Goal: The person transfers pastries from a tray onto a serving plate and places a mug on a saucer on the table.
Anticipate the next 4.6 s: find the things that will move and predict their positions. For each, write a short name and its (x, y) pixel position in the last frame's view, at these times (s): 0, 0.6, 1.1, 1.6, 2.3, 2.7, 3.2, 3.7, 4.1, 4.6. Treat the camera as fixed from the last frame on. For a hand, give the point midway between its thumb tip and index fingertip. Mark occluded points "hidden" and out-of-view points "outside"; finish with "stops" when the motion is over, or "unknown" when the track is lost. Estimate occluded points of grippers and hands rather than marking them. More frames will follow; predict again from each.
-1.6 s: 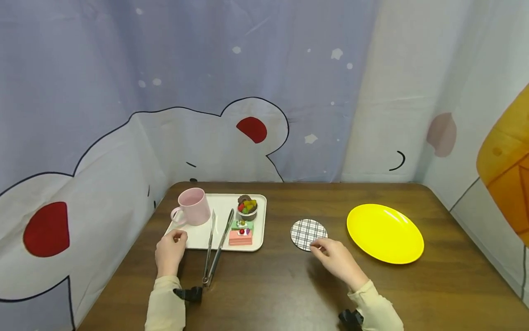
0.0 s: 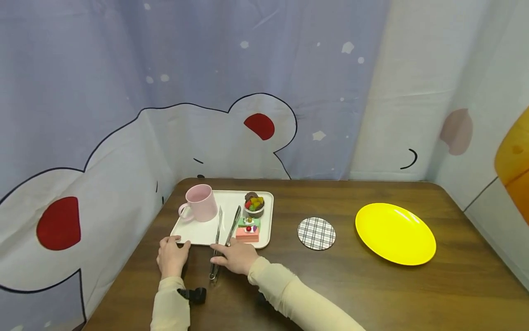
metal tongs: (222, 245) (228, 244) (230, 236) (248, 232) (276, 218) (288, 212) (281, 220) (280, 233) (279, 235) (279, 237)
right hand: (209, 253) (222, 255) (235, 243) (252, 239) (280, 231) (292, 224) (288, 232) (289, 242) stops

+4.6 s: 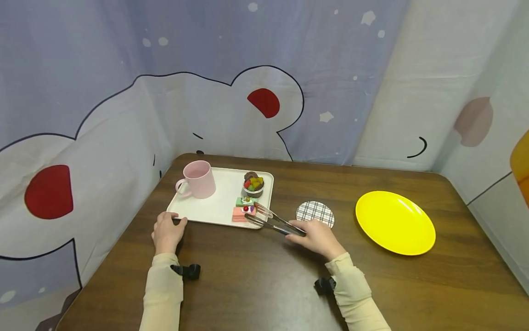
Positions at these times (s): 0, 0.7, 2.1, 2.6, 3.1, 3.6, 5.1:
metal tongs: (276, 222) (277, 221) (280, 220) (302, 210) (311, 209) (343, 216) (409, 237)
pink cake slice: (243, 214) (243, 215) (247, 214) (267, 196) (275, 194) (307, 199) (371, 214)
right hand: (284, 230) (285, 228) (290, 228) (308, 218) (320, 217) (349, 227) (415, 248)

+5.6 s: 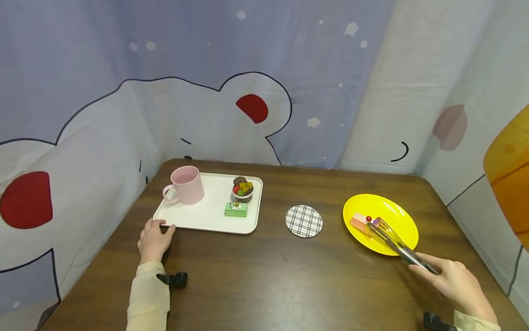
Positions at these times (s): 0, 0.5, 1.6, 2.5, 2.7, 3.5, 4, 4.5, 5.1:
metal tongs: (402, 248) (398, 244) (385, 229) (325, 207) (306, 205) (269, 221) (265, 217) stops
right hand: (406, 258) (402, 254) (390, 242) (330, 218) (313, 215) (278, 227) (274, 225) stops

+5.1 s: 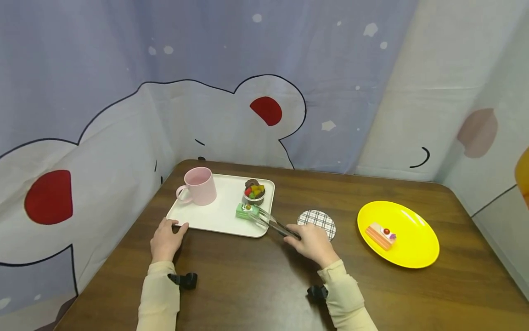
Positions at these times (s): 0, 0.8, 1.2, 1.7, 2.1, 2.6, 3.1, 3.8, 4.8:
metal tongs: (275, 224) (291, 211) (312, 210) (340, 219) (354, 221) (390, 226) (404, 231) (409, 241) (414, 240)
green cake slice: (247, 212) (262, 195) (282, 189) (310, 195) (322, 195) (358, 195) (374, 199) (379, 213) (381, 216)
right hand: (282, 231) (300, 222) (319, 220) (346, 229) (359, 231) (392, 235) (407, 241) (414, 252) (420, 252)

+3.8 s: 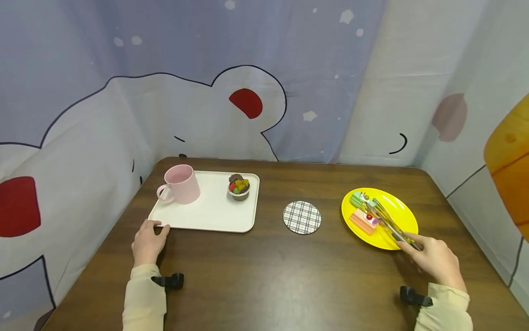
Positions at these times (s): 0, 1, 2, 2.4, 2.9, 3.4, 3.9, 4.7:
metal tongs: (390, 225) (395, 225) (386, 218) (377, 214) (369, 211) (353, 210) (333, 213) (288, 216)
right hand: (395, 236) (400, 235) (392, 229) (382, 226) (374, 222) (359, 221) (338, 223) (295, 223)

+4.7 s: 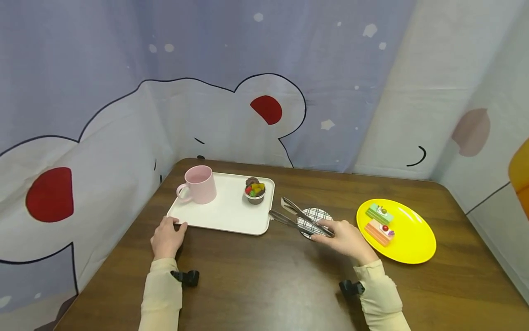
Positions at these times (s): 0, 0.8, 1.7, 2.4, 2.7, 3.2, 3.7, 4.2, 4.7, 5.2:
metal tongs: (303, 221) (281, 217) (277, 215) (271, 211) (270, 210) (270, 209) (279, 210) (299, 205) (345, 207) (382, 215)
fruit-topped cupcake: (255, 190) (255, 190) (255, 190) (253, 190) (254, 189) (256, 189) (263, 189) (284, 180) (329, 179) (367, 183)
right hand: (310, 229) (283, 223) (280, 217) (272, 212) (269, 210) (274, 212) (283, 216) (304, 212) (346, 215) (380, 221)

